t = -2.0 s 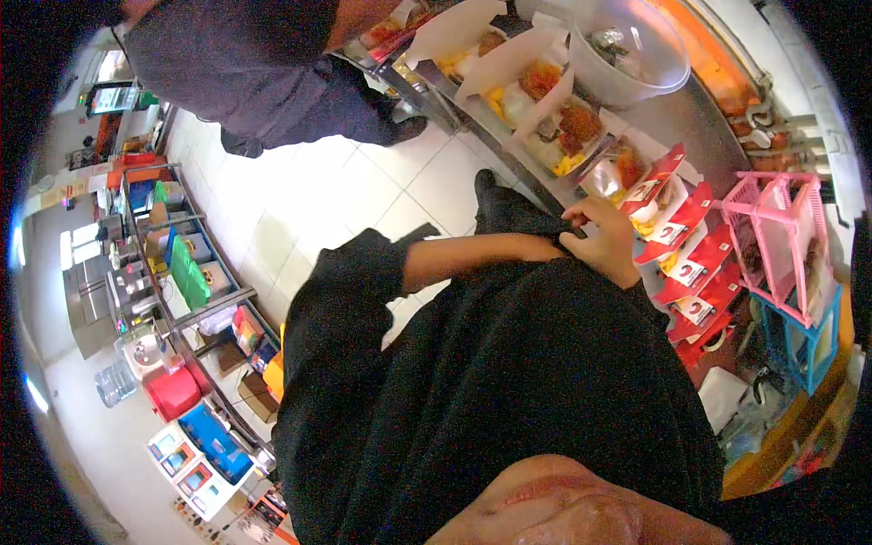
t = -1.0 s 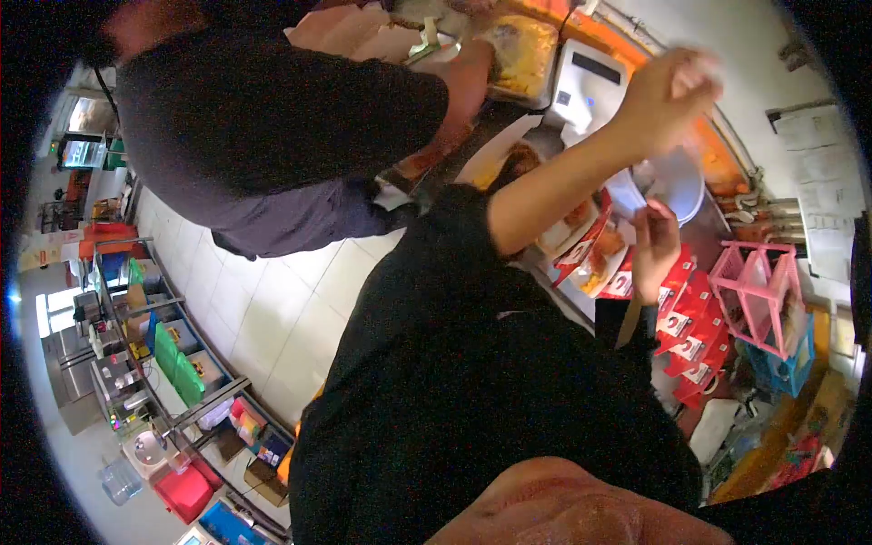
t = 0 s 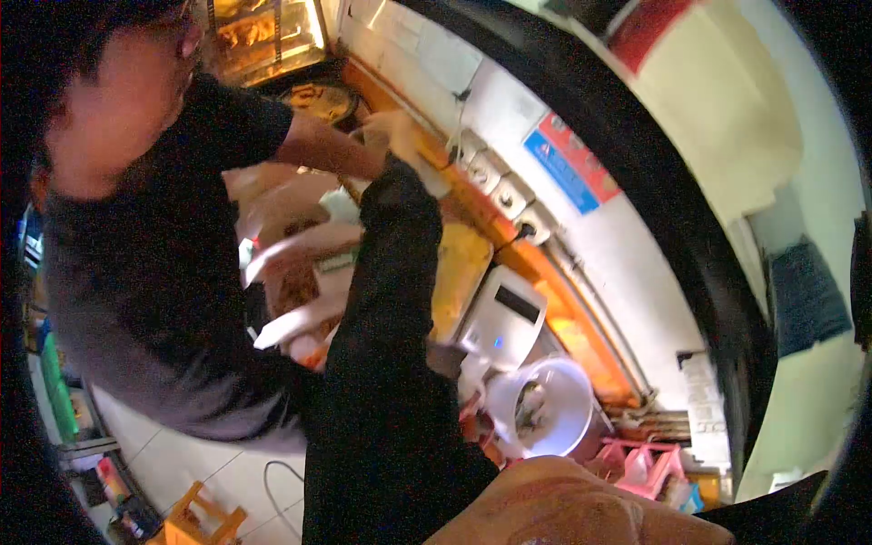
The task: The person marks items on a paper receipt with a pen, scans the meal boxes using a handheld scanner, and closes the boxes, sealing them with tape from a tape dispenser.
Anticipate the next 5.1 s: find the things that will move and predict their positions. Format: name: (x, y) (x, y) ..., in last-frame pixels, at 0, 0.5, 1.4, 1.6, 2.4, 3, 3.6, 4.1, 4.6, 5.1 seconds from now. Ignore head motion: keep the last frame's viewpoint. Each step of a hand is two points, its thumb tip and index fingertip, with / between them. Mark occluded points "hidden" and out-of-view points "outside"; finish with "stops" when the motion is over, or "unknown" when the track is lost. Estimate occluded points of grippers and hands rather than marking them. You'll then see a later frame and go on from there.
black handheld scanner: hidden hidden (370, 93) (392, 104) (492, 488) hidden hidden (511, 460) (529, 504) (491, 456)
left hand: (378, 127)/(357, 131) (364, 112)/(351, 118) (376, 126)/(373, 130) (408, 173)/(413, 172) (455, 495)/(461, 498) (373, 272)/(372, 269) (346, 345)/(347, 338) (438, 461)/(437, 456) (465, 417)/(462, 415) (434, 459)/(435, 459)

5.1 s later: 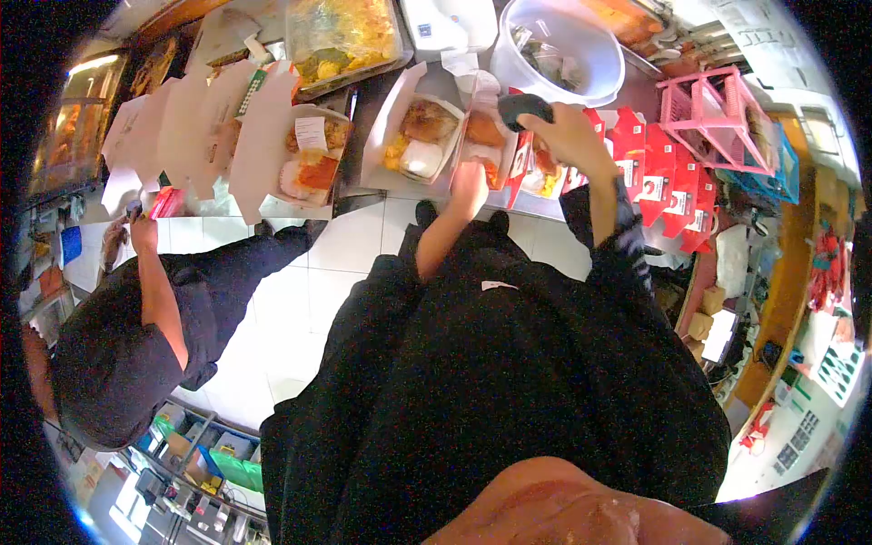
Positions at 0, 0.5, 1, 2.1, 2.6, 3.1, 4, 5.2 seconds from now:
black handheld scanner: (526, 112) hidden hidden (533, 141) (541, 133) (665, 168) (684, 198) (582, 147)
left hand: (489, 175)/(491, 175) (482, 195)/(481, 179) (491, 190)/(492, 175) (509, 195)/(505, 183) (511, 186)/(510, 170) (605, 188)/(611, 155) (596, 142)/(596, 137) (590, 265)/(594, 247)
right hand: (523, 118)/(540, 128) (498, 131)/(512, 126) (490, 138)/(498, 133) (534, 139)/(551, 152) (546, 134)/(550, 141) (666, 167)/(677, 170) (686, 206)/(694, 206) (587, 142)/(596, 133)

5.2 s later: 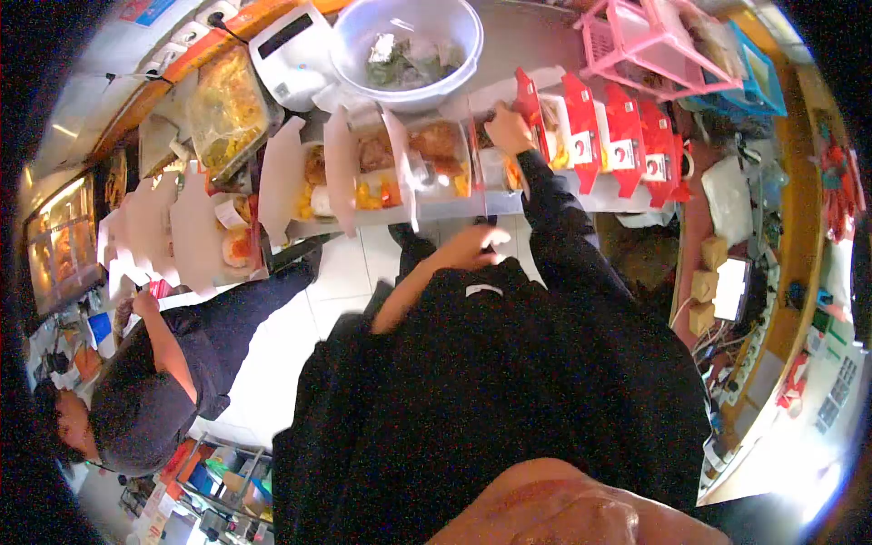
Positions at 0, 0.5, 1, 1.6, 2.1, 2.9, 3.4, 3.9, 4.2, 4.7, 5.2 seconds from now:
black handheld scanner: (485, 129) (542, 125) (353, 79) (127, 147) outside outside (115, 53) outside (158, 107) (112, 179) hidden
left hand: (502, 261)/(507, 239) (411, 289)/(412, 285) (377, 300)/(372, 295) (341, 310)/(342, 306) (381, 250)/(378, 242) (408, 111)/(395, 91) (363, 220)/(376, 180) (357, 216)/(367, 187) (263, 252)/(267, 223) (233, 282)/(247, 264) (265, 297)/(280, 281)
right hand: (486, 123)/(498, 108) (552, 122)/(560, 113) (364, 81)/(369, 47) (123, 147)/(134, 138) outside outside unknown

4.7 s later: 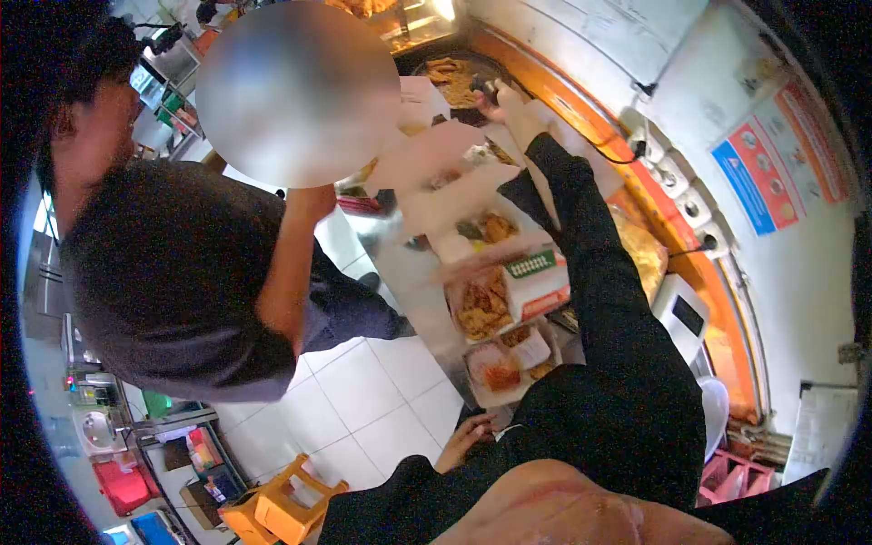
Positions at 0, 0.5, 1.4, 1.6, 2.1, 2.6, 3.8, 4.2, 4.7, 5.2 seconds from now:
red meal box: hidden hidden outside outside (636, 536) outside stops
left hand: (480, 425)/(493, 415) (471, 453)/(481, 443) outside outside outside outside outside outside outside outside
right hand: (491, 80)/(484, 87) (601, 139)/(579, 136) outside outside (665, 535)/(666, 530) outside outside outside outside outside

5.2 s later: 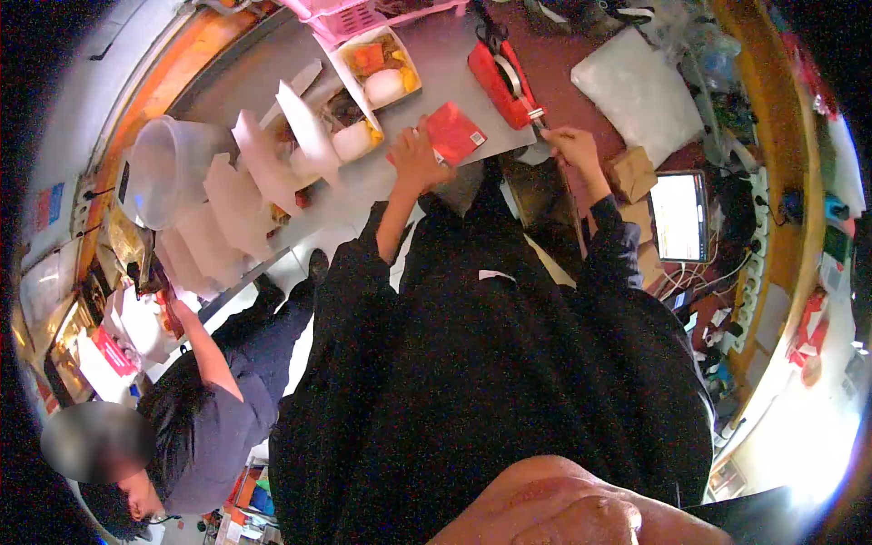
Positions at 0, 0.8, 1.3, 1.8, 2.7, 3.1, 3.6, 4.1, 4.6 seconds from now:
red meal box: (441, 140) (498, 143) (580, 124) (582, 118) stops
red meal box: (379, 72) (379, 72) (379, 72) (381, 76) (429, 141) (432, 146) (434, 148) (433, 149) (447, 144)
left hand: (448, 170)/(422, 116) (500, 155)/(501, 135) (472, 97)/(470, 99) (411, 105)/(407, 107) (419, 161)/(391, 155) (392, 159)/(403, 163) (436, 170)/(408, 132) (427, 176)/(456, 158) (456, 179)/(421, 128)
right hand: (539, 124)/(546, 134) (543, 140)/(545, 146) (603, 121)/(605, 98) (568, 98)/(577, 75) (447, 122)/(445, 91) (453, 108)/(461, 117) (458, 134)/(436, 95) (472, 157)/(438, 150) (472, 143)/(460, 97)

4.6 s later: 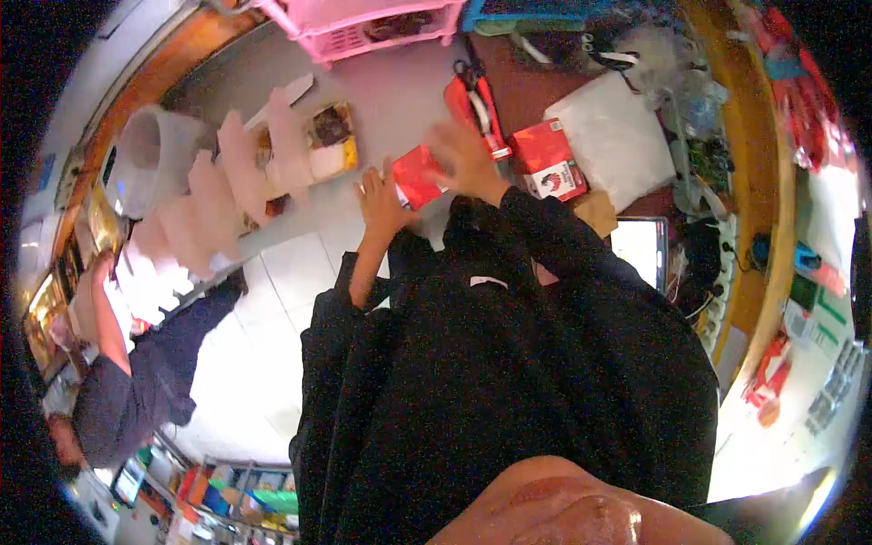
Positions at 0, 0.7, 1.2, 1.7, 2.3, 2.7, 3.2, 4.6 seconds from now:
red meal box: (409, 180) (398, 191) (401, 187) (419, 147) (605, 203) (586, 168) (561, 180) (561, 180)
red meal box: (330, 142) (330, 142) (330, 142) (330, 142) (330, 142) (330, 142) (319, 142) (363, 183)
left hand: (417, 211)/(389, 159) (405, 217)/(392, 164) (407, 215)/(391, 163) (417, 188)/(382, 130) (581, 211)/(597, 167) (544, 172)/(556, 131) (338, 178)/(330, 174) (312, 189)/(320, 190)
right hand: (435, 179)/(428, 134) (482, 105)/(484, 108) (458, 158)/(461, 168) (419, 184)/(443, 191) (620, 220)/(613, 225) (556, 208)/(569, 186) (323, 119)/(334, 113) (393, 158)/(393, 153)

